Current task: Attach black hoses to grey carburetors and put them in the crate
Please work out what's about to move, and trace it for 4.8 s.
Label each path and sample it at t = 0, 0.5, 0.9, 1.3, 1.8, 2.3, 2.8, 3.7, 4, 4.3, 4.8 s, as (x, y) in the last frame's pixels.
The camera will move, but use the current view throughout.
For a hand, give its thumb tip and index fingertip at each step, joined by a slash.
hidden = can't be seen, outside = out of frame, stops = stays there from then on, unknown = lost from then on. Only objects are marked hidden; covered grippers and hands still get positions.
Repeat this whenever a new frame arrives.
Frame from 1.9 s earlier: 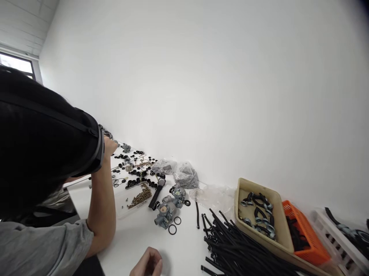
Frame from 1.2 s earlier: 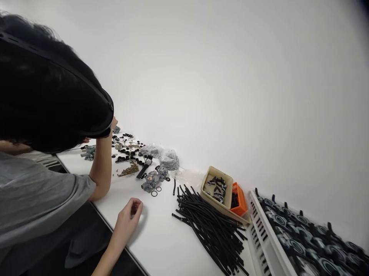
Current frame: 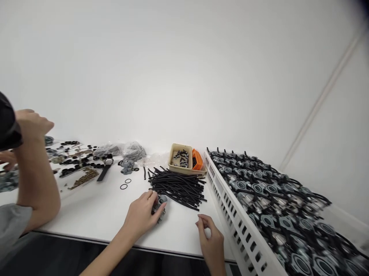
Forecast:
grey metal carburetor: (160, 205) (171, 209) (172, 208) (172, 208) (172, 207) (172, 204) (178, 206) (167, 185) stops
small black and metal lever: hidden hidden hidden hidden (181, 154) (189, 176) (188, 177) (183, 180) (180, 184) (178, 185) (177, 186)
left hand: (162, 202)/(156, 203) (166, 216)/(168, 204) (165, 214)/(165, 208) (166, 213)/(165, 204) (165, 210)/(164, 202) (171, 207)/(166, 191) (184, 215)/(174, 198) (171, 191)/(166, 175) stops
right hand: (201, 220)/(198, 218) (195, 206)/(192, 205) (188, 163)/(185, 161) (180, 162)/(180, 160) (181, 158)/(182, 152) (186, 175)/(189, 174) (183, 177)/(185, 175) (181, 178)/(184, 178) (176, 183)/(176, 181) (172, 188)/(173, 182) (173, 189)/(172, 183)

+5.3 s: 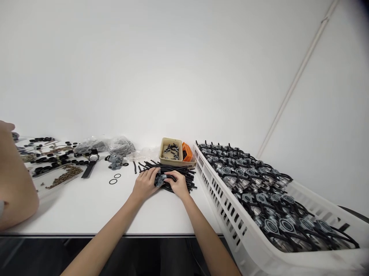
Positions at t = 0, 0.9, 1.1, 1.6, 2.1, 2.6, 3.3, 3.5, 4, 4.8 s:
right hand: (166, 178)/(164, 174) (167, 172)/(170, 182) (167, 172)/(169, 175) (167, 173)/(164, 173) (165, 175)/(164, 167) (164, 177)/(164, 171) stops

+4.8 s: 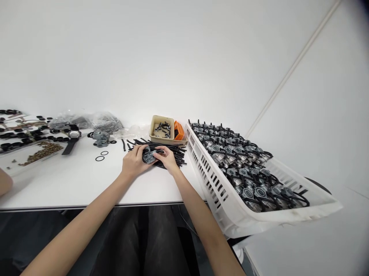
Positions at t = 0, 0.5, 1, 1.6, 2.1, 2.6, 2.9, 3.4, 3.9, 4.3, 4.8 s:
small black and metal lever: (159, 151) (156, 151) (159, 151) (158, 151) (158, 152) (157, 150) (157, 150) (158, 151) (158, 150) (158, 150) (145, 145)

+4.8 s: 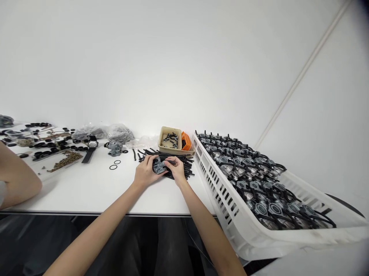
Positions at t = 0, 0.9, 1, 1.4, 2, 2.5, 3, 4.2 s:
grey metal carburetor: (159, 166) (144, 160) (143, 159) (135, 156) (129, 157) (135, 157) (137, 158) hidden
small black and metal lever: (155, 156) (133, 147) (131, 146) (129, 145) (126, 143) (124, 142) (129, 141) hidden
black rubber hose: hidden hidden hidden hidden (171, 153) (184, 147) (161, 155) (160, 159)
right hand: (165, 161)/(166, 160) (165, 163)/(162, 161) (168, 161)/(165, 159) (175, 160)/(172, 155) (167, 154)/(164, 154) (181, 148)/(181, 146) (153, 154)/(154, 154) (150, 159)/(153, 162)

